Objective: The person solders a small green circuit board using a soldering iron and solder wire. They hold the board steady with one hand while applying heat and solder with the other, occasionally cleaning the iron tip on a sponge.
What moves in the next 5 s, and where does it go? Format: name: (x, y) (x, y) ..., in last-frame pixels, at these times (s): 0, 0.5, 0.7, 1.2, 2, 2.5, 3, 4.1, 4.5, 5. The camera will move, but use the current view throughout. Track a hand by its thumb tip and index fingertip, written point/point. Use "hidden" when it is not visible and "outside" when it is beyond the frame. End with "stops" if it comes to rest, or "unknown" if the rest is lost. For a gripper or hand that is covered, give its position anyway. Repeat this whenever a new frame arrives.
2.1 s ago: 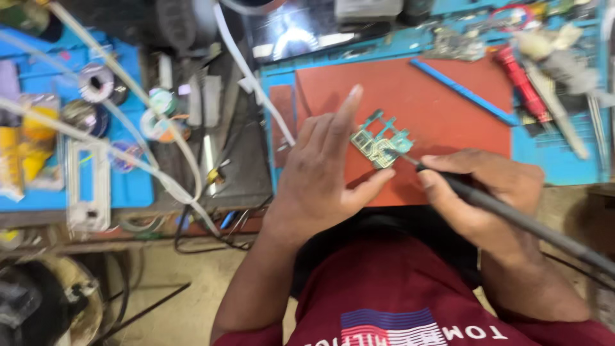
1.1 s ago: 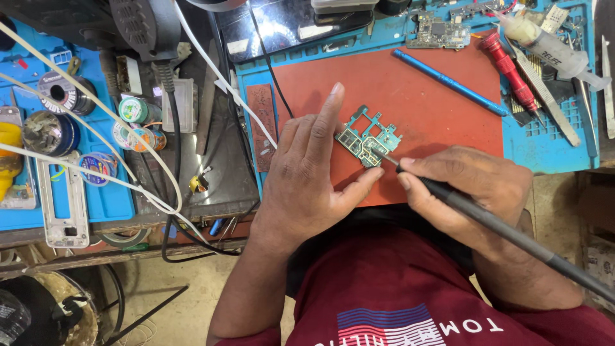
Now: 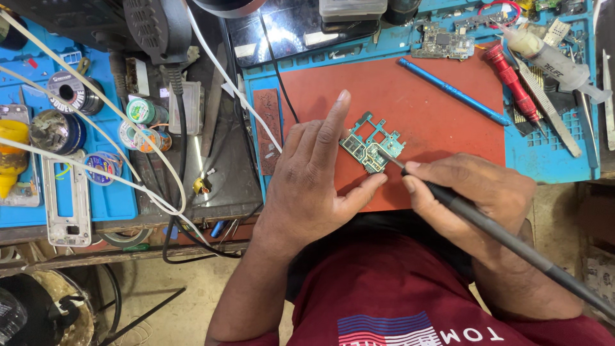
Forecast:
black soldering iron: (482, 221) (483, 219) (486, 218) (491, 209) (506, 200) (515, 196) (518, 200) (519, 211) (522, 214) (528, 216)
left hand: (382, 182)/(340, 92) (381, 179)/(341, 90) (384, 178)/(344, 89) (390, 168)/(352, 76) (402, 163)/(367, 69) (407, 161)/(376, 65) (411, 164)/(381, 69) (415, 171)/(385, 80) (418, 174)/(389, 83) (422, 177)/(391, 87)
right hand: (408, 184)/(414, 166) (406, 181)/(413, 163) (409, 180)/(416, 162) (417, 168)/(424, 152) (427, 161)/(433, 142) (435, 156)/(442, 137) (435, 160)/(444, 139) (438, 169)/(448, 148) (441, 172)/(450, 152) (444, 175)/(453, 155)

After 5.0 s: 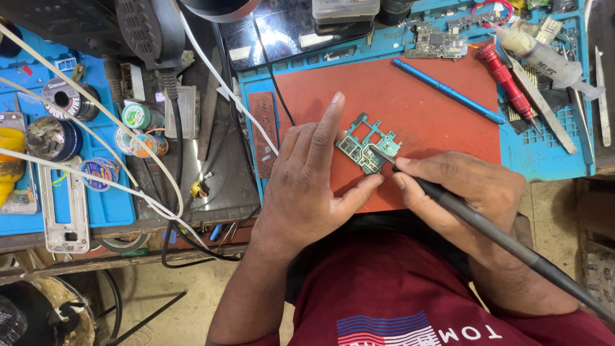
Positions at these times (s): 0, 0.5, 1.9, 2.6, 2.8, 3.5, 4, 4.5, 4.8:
small green circuit board: (367, 144) (367, 144) (375, 173) (392, 169) stops
black soldering iron: (475, 220) (475, 227) (482, 242) (484, 236) (487, 233) (495, 226) stops
left hand: (377, 183)/(335, 95) (380, 187)/(341, 100) (386, 202)/(350, 126) (390, 202)/(359, 119) (392, 198)/(363, 116) (396, 197)/(365, 113) (398, 196)/(367, 114) stops
right hand: (398, 180)/(404, 160) (402, 184)/(409, 164) (411, 200)/(418, 180) (414, 194)/(419, 173) (419, 194)/(423, 173) (421, 189)/(426, 168) (426, 187)/(431, 166) (425, 191)/(429, 169) (425, 196)/(431, 172)

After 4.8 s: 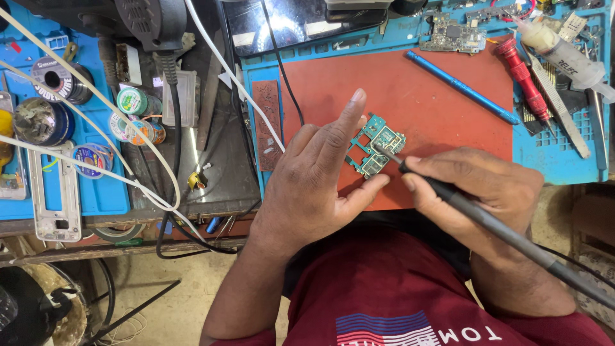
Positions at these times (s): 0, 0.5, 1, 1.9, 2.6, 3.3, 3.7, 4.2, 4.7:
small green circuit board: (376, 145) (376, 145) (376, 145) (376, 145) (376, 145) (382, 157) (379, 159) (379, 153) (380, 151)
black soldering iron: (483, 217) (485, 219) (487, 220) (496, 219) (496, 219) (521, 207) (503, 222) (471, 230) (474, 217)
left hand: (385, 184)/(357, 92) (388, 185)/(357, 95) (390, 185)/(361, 95) (392, 188)/(363, 99) (392, 188)/(362, 99) (365, 197)/(374, 111) (387, 196)/(361, 105) (390, 193)/(353, 98) (391, 191)/(355, 93)
right hand: (412, 182)/(419, 157) (412, 182)/(418, 160) (416, 184)/(422, 161) (418, 178)/(424, 161) (421, 179)/(428, 158) (469, 162)/(466, 149) (431, 177)/(439, 158) (402, 182)/(407, 160) (411, 183)/(414, 160)

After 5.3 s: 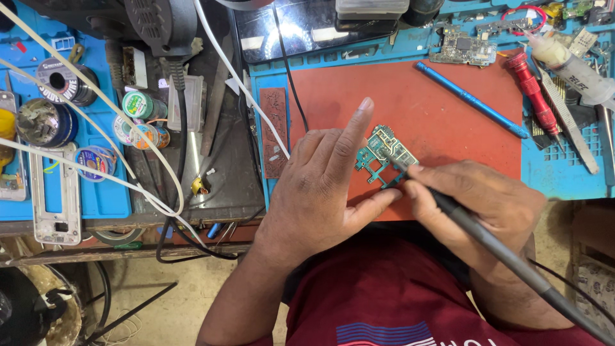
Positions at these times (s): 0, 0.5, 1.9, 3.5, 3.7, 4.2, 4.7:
black soldering iron: (474, 230) (468, 231) outside hidden outside outside outside
large Relife flux syringe: (573, 72) (573, 72) (573, 72) hidden (553, 173) outside outside
left hand: (395, 198)/(365, 102) (395, 197)/(363, 101) (389, 202)/(360, 110) (403, 226)/(373, 132) (402, 226)/(372, 134) (393, 223)/(376, 135) (390, 224)/(375, 137)
right hand: (408, 191)/(417, 169) (408, 189)/(414, 163) (588, 143)/(614, 118) unknown

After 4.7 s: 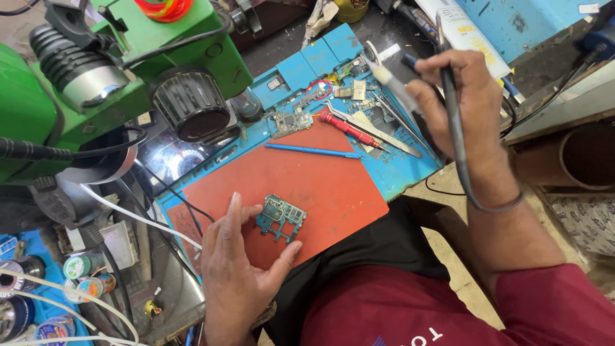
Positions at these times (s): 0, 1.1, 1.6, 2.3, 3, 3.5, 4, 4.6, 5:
black soldering iron: (453, 111) (450, 88) (473, 83) (538, 223) (551, 272) (560, 306) outside (596, 293) outside
green-backed phone screen: hidden hidden hidden (414, 176) outside (549, 332) outside hidden hidden
left hand: (294, 244)/(235, 192) (294, 245)/(235, 193) (294, 244)/(235, 194) (353, 296)/(302, 226) outside/(506, 327) (580, 341)/(566, 295) outside outside/(602, 319) outside
right hand: (411, 86)/(436, 62) (443, 52)/(438, 50) (464, 43)/(464, 45) (472, 194)/(519, 174) (458, 300)/(450, 284) outside/(542, 319) outside outside outside

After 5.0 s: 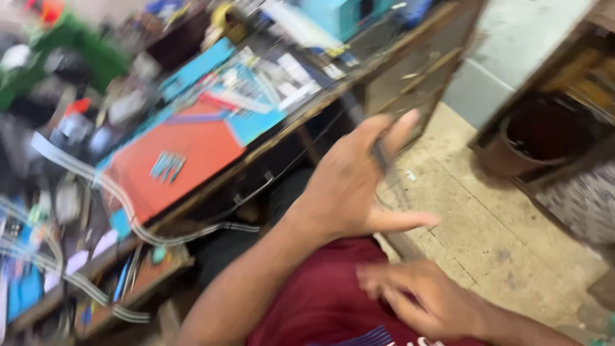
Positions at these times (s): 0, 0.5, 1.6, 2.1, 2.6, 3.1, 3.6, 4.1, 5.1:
black soldering iron: (381, 159) (287, 112) (280, 45) (250, 90) (212, 145) (209, 154) (213, 142) (210, 144) (206, 139)
left hand: (427, 230)/(405, 118) (353, 187)/(297, 112) (153, 169)/(97, 137) (156, 168)/(95, 134) (157, 165)/(151, 158) (156, 164)/(161, 152) (182, 169)/(162, 147) (186, 170)/(165, 149) (186, 166)/(167, 148)
right hand: (394, 285)/(382, 280) (318, 141)/(322, 134) (273, 40)/(262, 26) (240, 85)/(232, 69) (203, 175)/(202, 153) (212, 188)/(203, 160) (213, 167)/(219, 144) (209, 168)/(216, 145) (204, 165)/(213, 141)

